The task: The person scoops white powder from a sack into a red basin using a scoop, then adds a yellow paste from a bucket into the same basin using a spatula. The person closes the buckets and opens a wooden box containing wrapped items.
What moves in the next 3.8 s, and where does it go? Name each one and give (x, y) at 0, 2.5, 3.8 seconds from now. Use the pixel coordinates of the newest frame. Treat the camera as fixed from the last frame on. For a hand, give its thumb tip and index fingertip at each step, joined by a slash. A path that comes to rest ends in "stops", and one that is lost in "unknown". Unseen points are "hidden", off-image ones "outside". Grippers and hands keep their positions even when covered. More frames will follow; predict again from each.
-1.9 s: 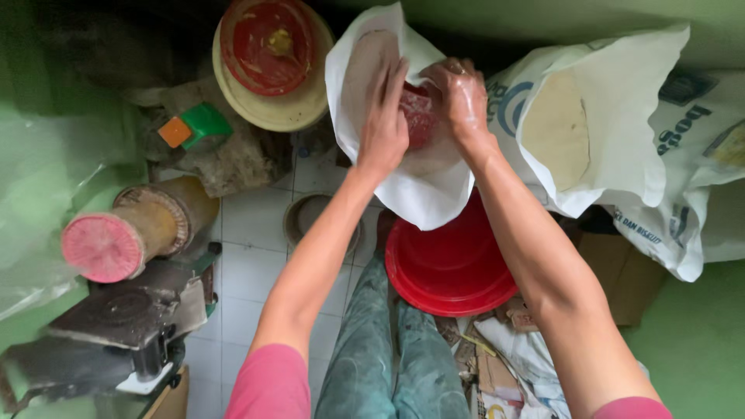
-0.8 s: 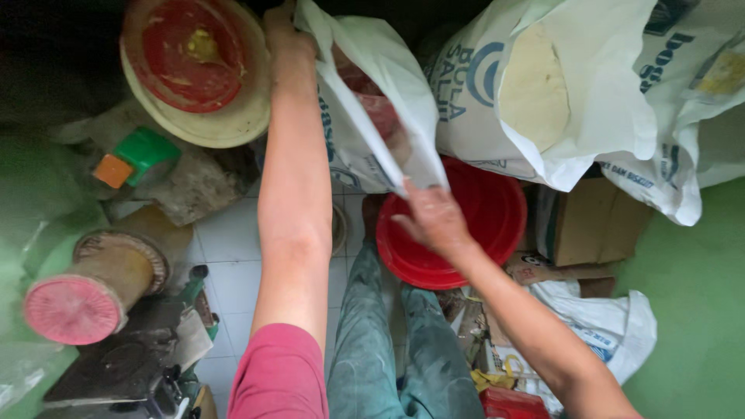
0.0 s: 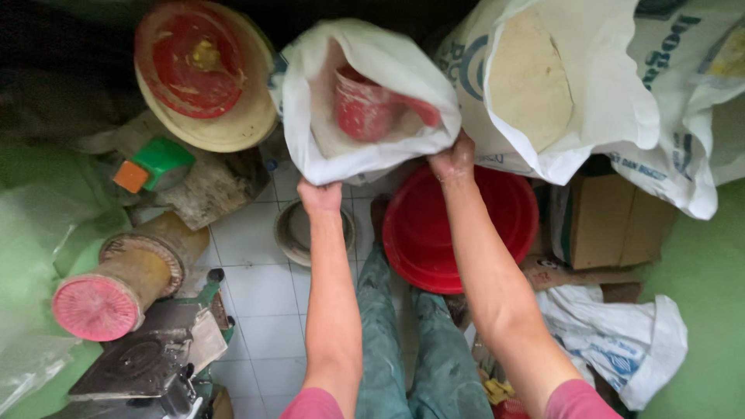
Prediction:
white flour sack with rolled rim: (363, 102) (391, 102) (391, 102)
left hand: (307, 151)/(317, 128) (285, 106)/(267, 111) (378, 379)/(367, 355)

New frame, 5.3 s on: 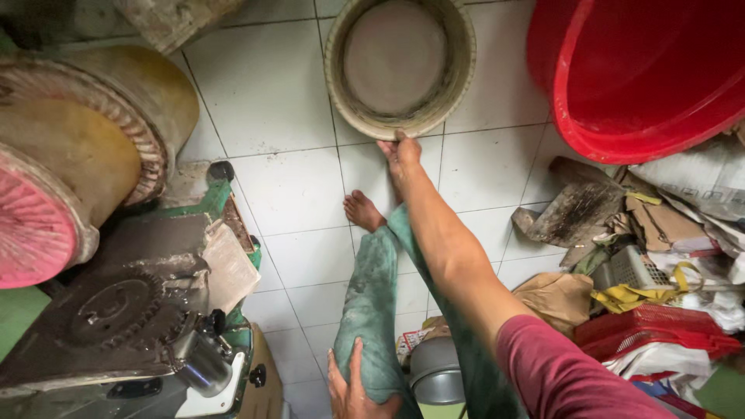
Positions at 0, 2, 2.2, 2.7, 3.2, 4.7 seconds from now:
round beige bowl: (399, 61) (436, 40) stops
left hand: (397, 398)/(354, 333) (509, 342)/(465, 308) (518, 327)/(475, 298) (551, 269)/(510, 243) unknown

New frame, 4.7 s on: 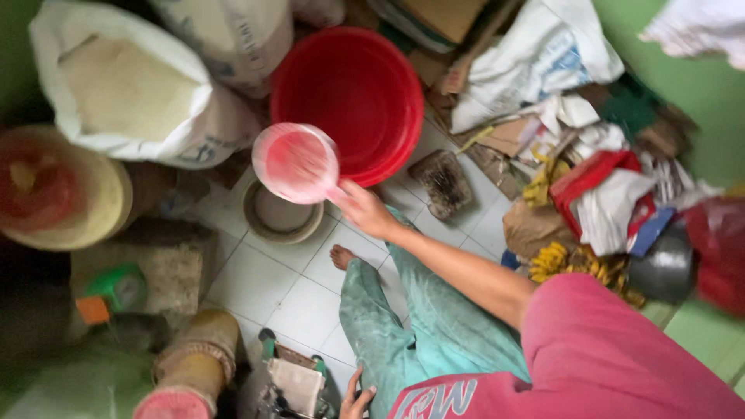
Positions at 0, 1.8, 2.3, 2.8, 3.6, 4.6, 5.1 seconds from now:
red plastic scoop: (297, 163) hidden hidden hidden hidden (526, 110) (541, 119)
crumpled white sugar sack: (541, 64) (544, 97) (523, 83) (541, 98) (538, 108) (557, 94) (551, 95)
left hand: (379, 380)/(366, 354) (502, 94)/(501, 91) (492, 82)/(489, 83) (543, 97)/(533, 82) (564, 118)/(551, 101) (526, 92)/(518, 84) (498, 87)/(502, 79)
right hand: (339, 199)/(336, 195) (512, 69)/(513, 78) unknown

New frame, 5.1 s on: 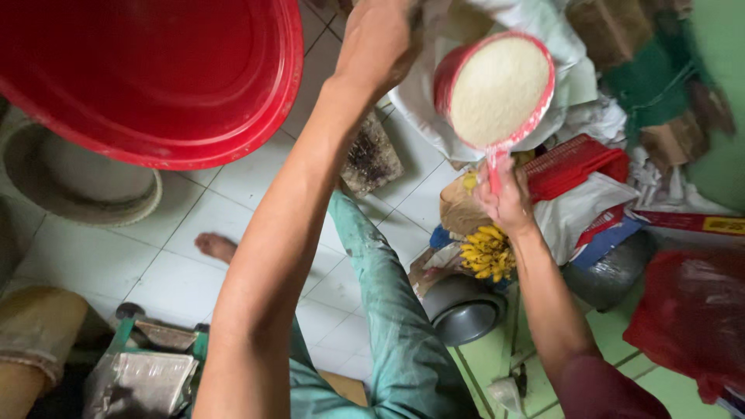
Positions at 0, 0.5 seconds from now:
red plastic scoop: (497, 93) (350, 120)
crumpled white sugar sack: (512, 64) (416, 139)
left hand: (417, 21)/(430, 2) (255, 254)/(243, 235)
right hand: (513, 161)/(485, 178) (391, 196)/(389, 210)

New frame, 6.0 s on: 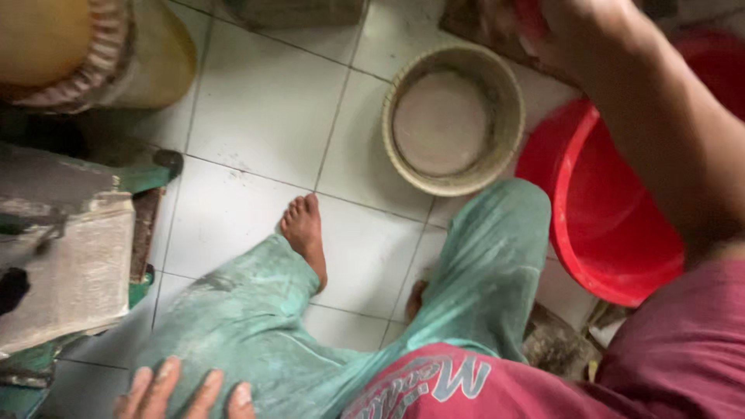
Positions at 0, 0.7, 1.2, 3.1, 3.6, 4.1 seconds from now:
red plastic scoop: hidden (514, 96) (488, 104) hidden (722, 418) outside
left hand: (241, 385)/(216, 377) (238, 393)/(205, 388) outside unknown

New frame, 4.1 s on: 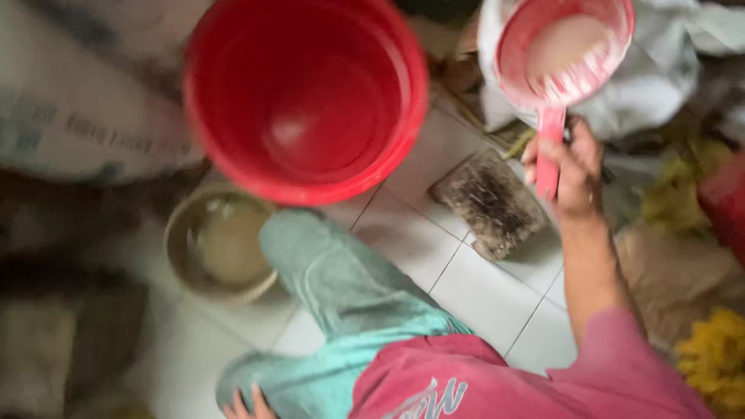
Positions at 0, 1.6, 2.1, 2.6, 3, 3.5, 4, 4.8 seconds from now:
red plastic scoop: (562, 52) (174, 238) (34, 140) hidden hidden hidden hidden hidden
left hand: (250, 372)/(225, 374) (175, 272)/(93, 281) (287, 395)/(253, 395) (284, 397)/(255, 399) (285, 404)/(257, 407) (276, 415)/outside outside outside
right hand: (548, 143)/(547, 129) (256, 263)/(221, 256) outside outside (295, 251)/(302, 238) outside outside outside/(171, 413)

